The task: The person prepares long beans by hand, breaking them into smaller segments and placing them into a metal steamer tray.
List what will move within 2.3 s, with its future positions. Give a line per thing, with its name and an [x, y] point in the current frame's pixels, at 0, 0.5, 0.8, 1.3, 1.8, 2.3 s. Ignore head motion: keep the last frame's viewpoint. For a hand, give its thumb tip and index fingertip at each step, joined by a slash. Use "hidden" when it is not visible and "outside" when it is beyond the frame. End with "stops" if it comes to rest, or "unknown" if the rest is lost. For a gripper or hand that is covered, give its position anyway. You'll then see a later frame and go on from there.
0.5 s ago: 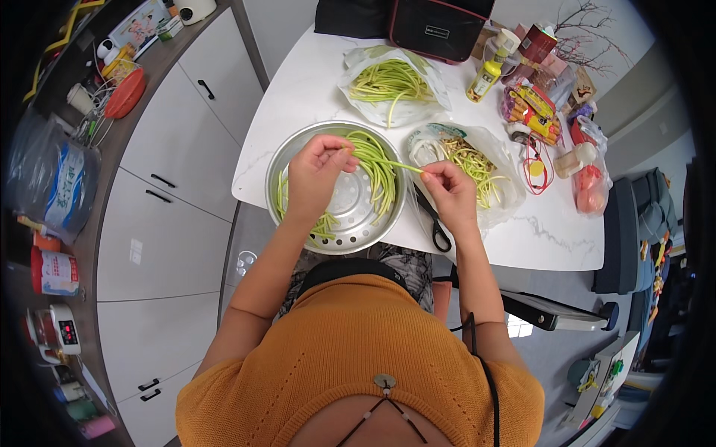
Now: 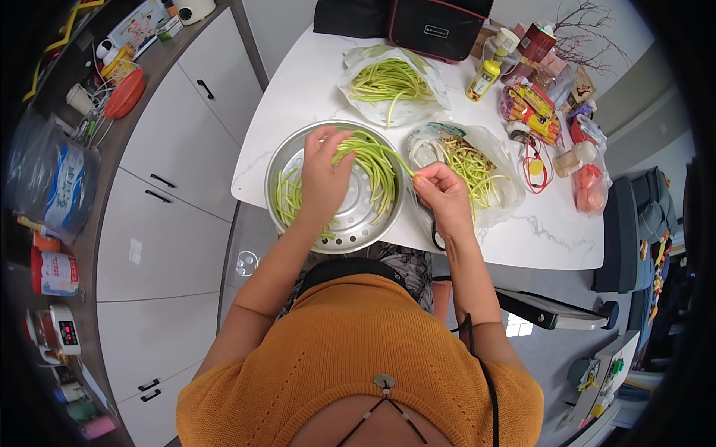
green long bean: [397, 159] [398, 175] [399, 181] [400, 184] stops
left hand: [356, 156]/[348, 133] [384, 183]/[386, 172] [386, 182]/[387, 175] [388, 189]/[391, 183] [390, 194]/[389, 188] [393, 199]/[393, 192]
right hand: [415, 178]/[415, 179] [416, 179]/[413, 180] [415, 184]/[409, 186] [410, 189]/[408, 183] [407, 205]/[397, 184] [409, 189]/[402, 181]

